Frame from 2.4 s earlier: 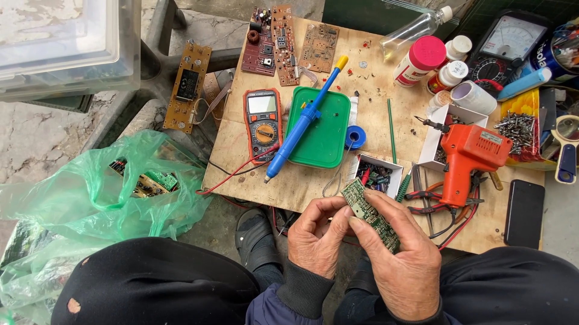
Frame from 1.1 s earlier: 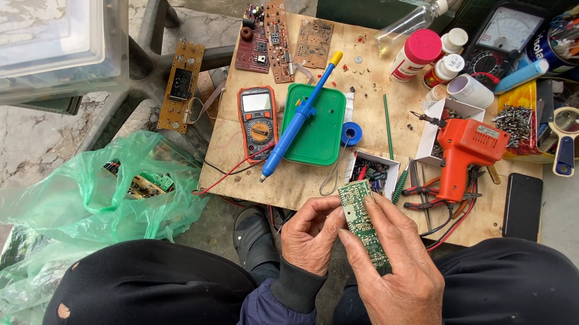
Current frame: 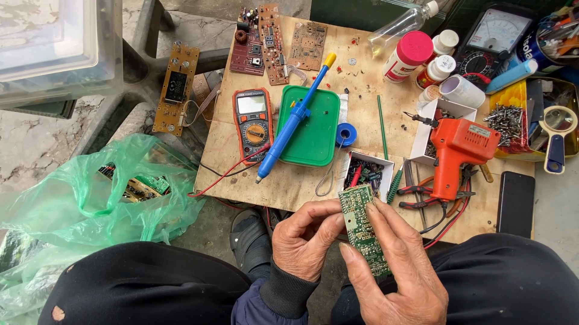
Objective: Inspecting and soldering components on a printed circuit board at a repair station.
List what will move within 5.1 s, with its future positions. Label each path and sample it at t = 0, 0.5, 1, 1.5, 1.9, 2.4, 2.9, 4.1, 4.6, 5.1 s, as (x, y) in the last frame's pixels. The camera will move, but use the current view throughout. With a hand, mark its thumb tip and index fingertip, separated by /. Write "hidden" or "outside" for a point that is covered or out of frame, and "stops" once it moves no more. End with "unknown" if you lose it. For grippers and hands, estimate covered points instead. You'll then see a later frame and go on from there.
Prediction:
small green and brown circuit board: (365, 230) (368, 235) (384, 232) (374, 219) (383, 216) (389, 221) (389, 233) stops
orange soldering gun: (460, 149) (460, 149) (460, 149) (460, 149) (456, 151) (578, 181) (541, 289) (532, 281) stops
left hand: (340, 219)/(340, 209) (346, 224)/(345, 217) (363, 220)/(362, 207) (349, 206)/(348, 200) (362, 201)/(360, 193) (365, 203)/(366, 197) (367, 213)/(368, 210) (368, 218)/(369, 213) stops
right hand: (347, 242)/(369, 208) (351, 249)/(376, 213) (371, 244)/(394, 207) (448, 209)/(472, 178) (438, 165)/(440, 173) (501, 197)/(508, 188) (540, 277)/(463, 282) (480, 304)/(454, 303) unknown

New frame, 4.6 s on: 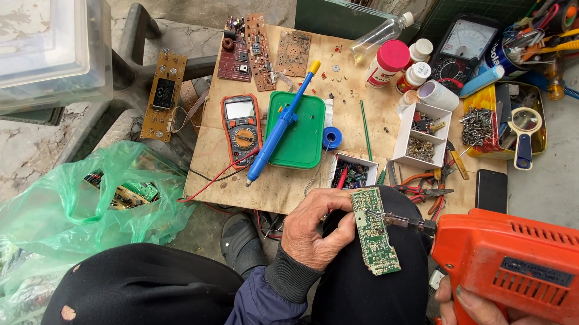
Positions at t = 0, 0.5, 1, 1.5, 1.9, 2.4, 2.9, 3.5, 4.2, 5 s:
small green and brown circuit board: (374, 231) (373, 231) (374, 231) (374, 230) (374, 231) (373, 232) (378, 229) (386, 227) (561, 244) (376, 218)
orange soldering gun: (505, 267) (506, 265) (505, 267) (504, 267) (503, 270) (514, 273) (458, 142) (428, 126) stops
left hand: (354, 215)/(353, 210) (355, 214)/(353, 212) (356, 214)/(355, 210) (353, 213)/(354, 210) (352, 215)/(354, 212) (349, 215)/(349, 212) (352, 211)/(354, 207) (361, 209)/(362, 206) (336, 226)/(340, 219) (342, 229)/(342, 224)

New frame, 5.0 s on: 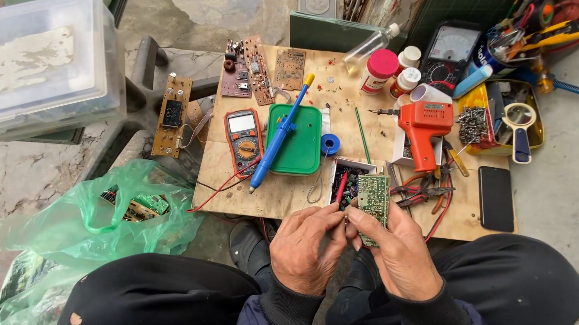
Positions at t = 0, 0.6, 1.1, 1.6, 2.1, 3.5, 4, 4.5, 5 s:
small green and brown circuit board: (373, 208) (375, 191) (369, 192) (371, 193) (386, 187) (404, 202) (396, 198) (389, 194) (357, 210)
left hand: (341, 218)/(340, 213) (341, 204)/(341, 195) (335, 203)/(334, 196) (332, 203)/(333, 198) (351, 192)/(350, 189) (348, 131)/(346, 131) (305, 120)/(301, 126) (306, 118)/(300, 129) (334, 195)/(340, 198)
right hand: (351, 213)/(355, 213) (351, 195)/(355, 190) (346, 196)/(348, 195) (347, 197)/(348, 196) (366, 187)/(364, 189) (389, 195)/(377, 193) (383, 192)/(372, 192) (398, 182)/(366, 191) (384, 182)/(344, 199)

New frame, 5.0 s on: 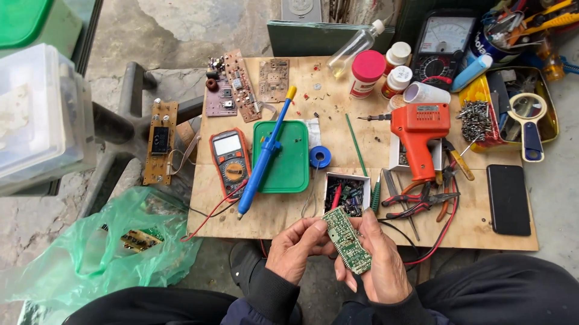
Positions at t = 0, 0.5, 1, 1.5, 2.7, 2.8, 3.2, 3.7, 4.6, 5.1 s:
small green and brown circuit board: (346, 240) (311, 224) (317, 221) (319, 223) (319, 224) (318, 224) (317, 226) (310, 223) (313, 227) (315, 226)
left hand: (321, 225)/(329, 224) (287, 219)/(292, 222) (306, 227)/(305, 225) (307, 229)/(305, 229) (297, 225)/(298, 221) (296, 224)/(297, 224) (296, 223)/(297, 219) (291, 220)/(292, 218) (284, 220)/(296, 215) (286, 220)/(298, 214)
right hand: (371, 210)/(332, 227) (325, 234)/(322, 227) (331, 230)/(330, 223) (334, 227)/(332, 222) (335, 228)/(332, 223) (337, 224)/(331, 226) (335, 229)/(328, 227) (327, 236)/(319, 227) (317, 243)/(315, 227) (320, 243)/(318, 227)

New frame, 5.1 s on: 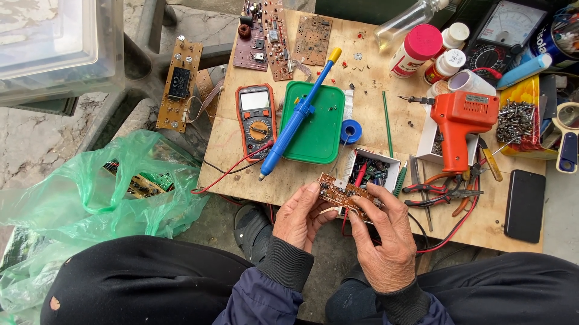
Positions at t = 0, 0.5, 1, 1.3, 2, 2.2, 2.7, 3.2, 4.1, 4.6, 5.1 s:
left hand: (315, 186)/(326, 183) (316, 187)/(325, 183) (316, 188)/(326, 181) (316, 187)/(327, 181) (327, 192)/(325, 183) (328, 193)/(325, 183) (327, 193)/(323, 183) (331, 193)/(327, 183) (350, 207)/(349, 196) (348, 207)/(348, 194) (345, 204)/(346, 196)
right hand: (354, 214)/(356, 197) (357, 214)/(364, 193) (360, 210)/(380, 184) (362, 211)/(382, 184) (361, 211)/(382, 184) (361, 211)/(381, 183) (360, 212)/(380, 184) (365, 210)/(380, 185) (365, 212)/(373, 195) (360, 214)/(368, 197) (357, 215)/(363, 198)

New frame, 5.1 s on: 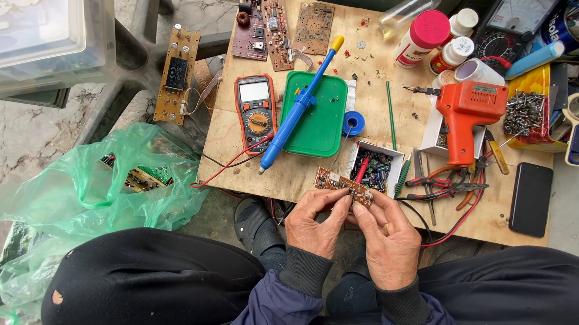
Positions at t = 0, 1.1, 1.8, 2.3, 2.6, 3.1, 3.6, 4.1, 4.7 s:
left hand: (346, 199)/(347, 190) (344, 200)/(345, 195) (343, 201)/(348, 192) (343, 203)/(348, 193) (352, 207)/(353, 203) (352, 208)/(355, 196) (353, 214)/(358, 197) (352, 207)/(353, 203) (356, 206)/(353, 200)
right hand: (358, 209)/(365, 192) (355, 212)/(362, 193) (366, 206)/(367, 186) (372, 206)/(368, 189) (368, 206)/(368, 187) (363, 210)/(368, 188) stops

